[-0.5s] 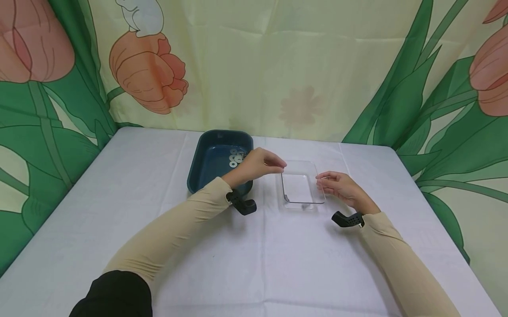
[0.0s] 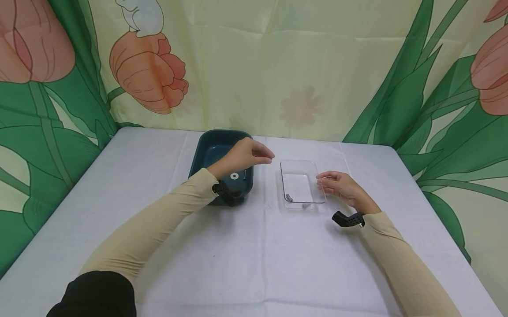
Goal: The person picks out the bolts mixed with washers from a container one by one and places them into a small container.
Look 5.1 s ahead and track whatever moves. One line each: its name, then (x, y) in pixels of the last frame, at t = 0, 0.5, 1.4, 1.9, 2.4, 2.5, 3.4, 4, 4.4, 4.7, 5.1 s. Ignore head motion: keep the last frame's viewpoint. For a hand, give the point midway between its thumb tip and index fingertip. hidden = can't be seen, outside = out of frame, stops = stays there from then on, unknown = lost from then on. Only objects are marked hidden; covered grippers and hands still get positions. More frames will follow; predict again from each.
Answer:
left hand: (274, 161) (256, 155) (248, 166) (247, 171) (246, 173) (246, 173) (244, 175) stops

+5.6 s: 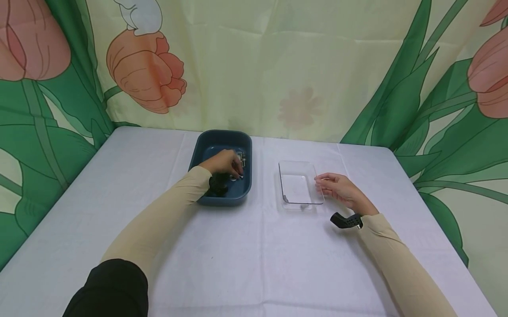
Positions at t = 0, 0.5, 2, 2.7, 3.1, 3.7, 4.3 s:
slim silver bolt: (240, 177) (240, 176) (242, 149) (259, 146) (273, 148) (289, 157) (292, 162)
left hand: (243, 177) (243, 178) (243, 149) (260, 147) (275, 149) (292, 158) (294, 163)

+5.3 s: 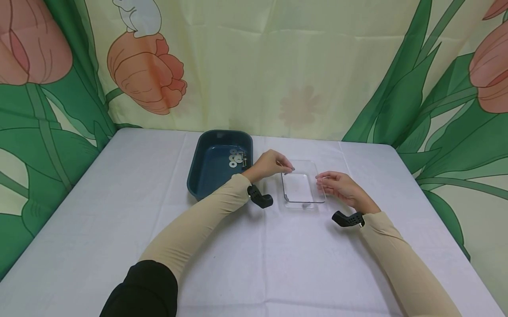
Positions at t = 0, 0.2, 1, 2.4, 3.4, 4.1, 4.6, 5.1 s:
slim silver bolt: (292, 171) (292, 171) (301, 194) stops
left hand: (295, 171) (295, 172) (295, 171) (275, 154) (247, 154) (249, 159) (249, 162) (249, 165)

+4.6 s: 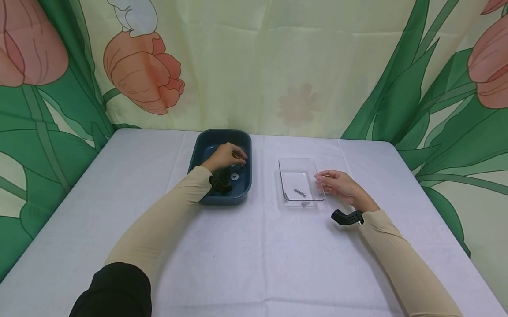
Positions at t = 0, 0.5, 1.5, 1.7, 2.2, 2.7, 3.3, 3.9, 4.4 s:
left hand: (248, 161) (247, 164) (244, 167) (242, 168) (239, 169) (239, 168) (237, 168) (240, 166) (244, 164)

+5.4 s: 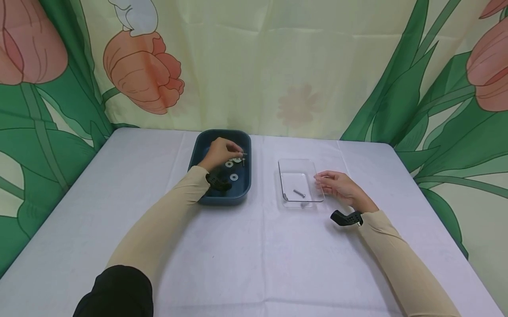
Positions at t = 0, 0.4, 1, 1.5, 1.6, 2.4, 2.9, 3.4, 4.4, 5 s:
thick silver bolt: (244, 154) (242, 145) (241, 139) (244, 136) (246, 137) (264, 145) (277, 151) (289, 156) (296, 166) (295, 174)
left hand: (244, 155) (242, 145) (241, 139) (245, 137) (247, 138) (263, 146) (277, 152) (290, 156) (297, 166) (298, 172)

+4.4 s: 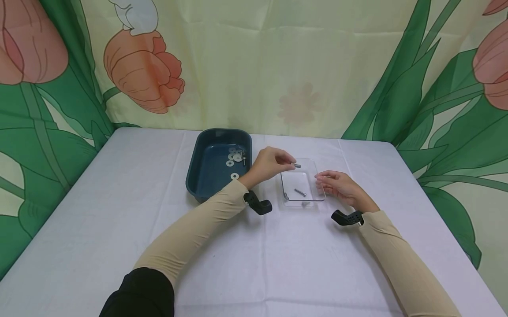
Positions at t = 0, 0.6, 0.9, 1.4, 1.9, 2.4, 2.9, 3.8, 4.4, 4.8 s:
thick silver bolt: (297, 166) (296, 173) (293, 176) (289, 193) stops
left hand: (298, 165) (299, 172) (299, 173) (299, 171) (297, 172) (289, 167) (273, 147) (249, 147) (246, 156) (244, 160)

